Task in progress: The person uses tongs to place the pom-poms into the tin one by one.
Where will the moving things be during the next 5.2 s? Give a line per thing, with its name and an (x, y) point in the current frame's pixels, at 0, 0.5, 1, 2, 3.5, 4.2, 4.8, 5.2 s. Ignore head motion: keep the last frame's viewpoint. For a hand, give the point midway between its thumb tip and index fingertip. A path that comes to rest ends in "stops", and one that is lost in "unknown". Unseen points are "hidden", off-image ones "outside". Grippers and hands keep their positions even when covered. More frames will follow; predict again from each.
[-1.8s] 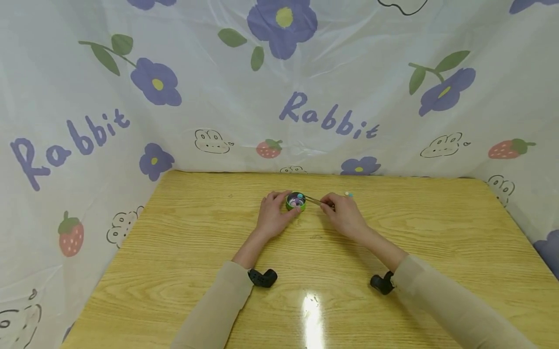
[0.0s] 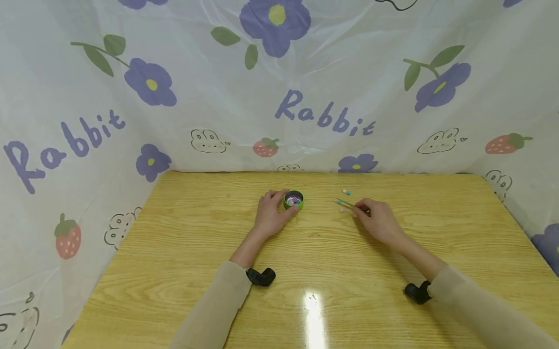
metal tweezers: (352, 207) (362, 210) (367, 212) (367, 212) (334, 200) (325, 199) (317, 199) (316, 200)
white pom-pom: hidden (349, 205) (349, 205) (349, 205) (316, 194) (307, 193) (300, 194) (298, 194)
right hand: (345, 209) (356, 212) (359, 213) (360, 213) (328, 203) (319, 202) (313, 202) (310, 203)

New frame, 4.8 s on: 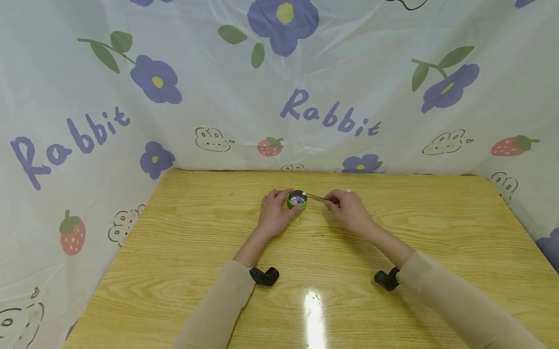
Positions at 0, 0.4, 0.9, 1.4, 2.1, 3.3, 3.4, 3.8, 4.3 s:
metal tweezers: (321, 199) (320, 200) (323, 201) (336, 203) (356, 206) (363, 215) stops
right hand: (316, 202) (314, 203) (317, 203) (328, 206) (348, 208) (356, 218) stops

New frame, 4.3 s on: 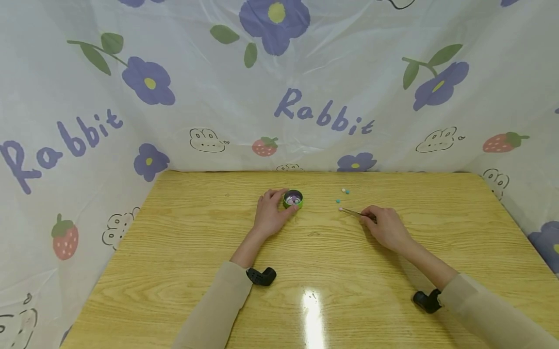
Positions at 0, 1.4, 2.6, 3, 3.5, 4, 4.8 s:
metal tweezers: (358, 214) (326, 203) (315, 203) (323, 203) (346, 201) (356, 204) (356, 205)
pink pom-pom: (340, 208) (309, 197) hidden hidden hidden hidden hidden
right hand: (352, 216) (320, 205) (307, 205) (316, 206) (338, 202) (348, 206) (349, 207)

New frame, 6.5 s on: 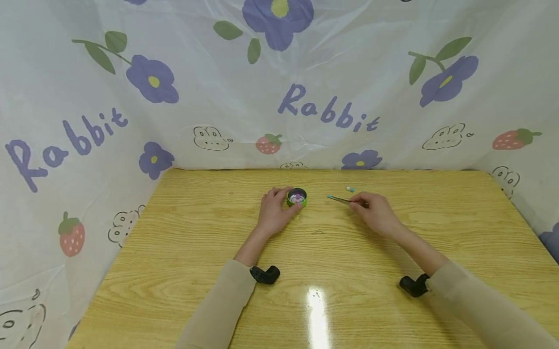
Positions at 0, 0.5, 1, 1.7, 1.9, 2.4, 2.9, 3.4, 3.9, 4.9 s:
metal tweezers: (348, 202) (337, 199) (327, 197) (320, 197) (319, 197) (320, 196) (333, 197) (359, 193) (367, 191) (372, 192)
teal pom-pom: (329, 197) (319, 194) (309, 192) (302, 193) (301, 194) hidden hidden hidden hidden hidden
right hand: (341, 204) (331, 201) (321, 199) (313, 199) (312, 200) (312, 199) (328, 200) (349, 196) (359, 193) (365, 194)

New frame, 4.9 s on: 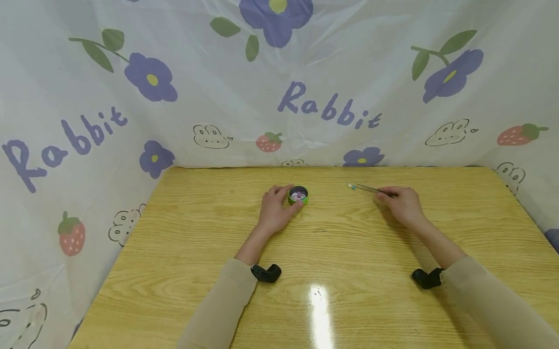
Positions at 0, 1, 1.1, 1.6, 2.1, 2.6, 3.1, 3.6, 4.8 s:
metal tweezers: (374, 190) (373, 191) (373, 191) (374, 191) (366, 189) (357, 189) (344, 189) (325, 193) (328, 195)
teal pom-pom: (354, 188) (354, 188) (354, 188) (354, 188) (346, 185) (336, 185) (323, 185) (303, 190) hidden
right hand: (367, 191) (366, 193) (366, 193) (366, 192) (359, 191) (350, 192) (337, 191) (319, 195) (321, 196)

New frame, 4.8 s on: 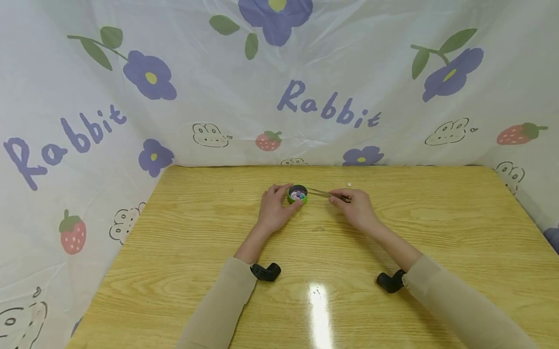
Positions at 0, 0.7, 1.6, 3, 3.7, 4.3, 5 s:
metal tweezers: (328, 194) (360, 188) (367, 189) (363, 190) (347, 188) (332, 188) (323, 191)
white pom-pom: (348, 184) (348, 184) (348, 184) (343, 185) (327, 184) (311, 184) (301, 188)
right hand: (320, 195) (350, 189) (359, 191) (356, 192) (341, 191) (326, 191) (316, 194)

